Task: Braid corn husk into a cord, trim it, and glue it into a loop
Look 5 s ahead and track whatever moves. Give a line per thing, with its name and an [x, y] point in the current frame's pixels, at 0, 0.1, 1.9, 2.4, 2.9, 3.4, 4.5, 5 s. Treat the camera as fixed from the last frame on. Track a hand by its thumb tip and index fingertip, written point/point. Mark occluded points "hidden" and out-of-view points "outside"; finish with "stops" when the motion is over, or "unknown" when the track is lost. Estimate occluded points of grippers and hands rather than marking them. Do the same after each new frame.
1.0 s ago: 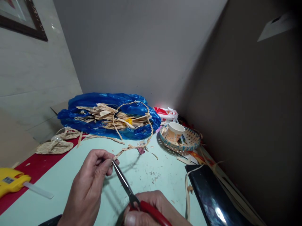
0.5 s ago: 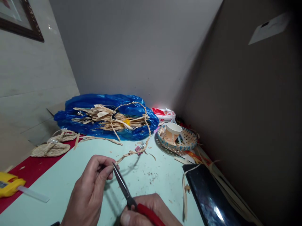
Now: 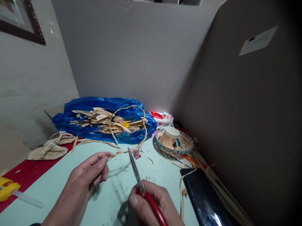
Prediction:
red-handled scissors: [141, 187] [144, 182] [146, 180] [148, 178] [147, 174] [145, 179] [144, 181] [144, 181]
braided corn husk cord: [144, 122] [143, 121] hidden [138, 122] stops
right hand: [124, 192]/[136, 203] [127, 190]/[137, 197] [162, 178]/[153, 166] [160, 183]/[150, 175] [158, 184]/[148, 170] [159, 183]/[151, 163] [159, 183]/[150, 170] [160, 182]/[150, 172]

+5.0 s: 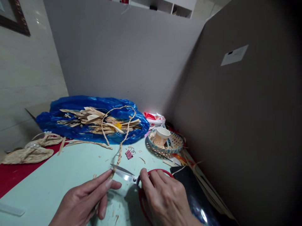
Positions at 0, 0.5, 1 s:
right hand: [151, 180]/[141, 171] [152, 181]/[142, 171] [150, 182]/[140, 178]

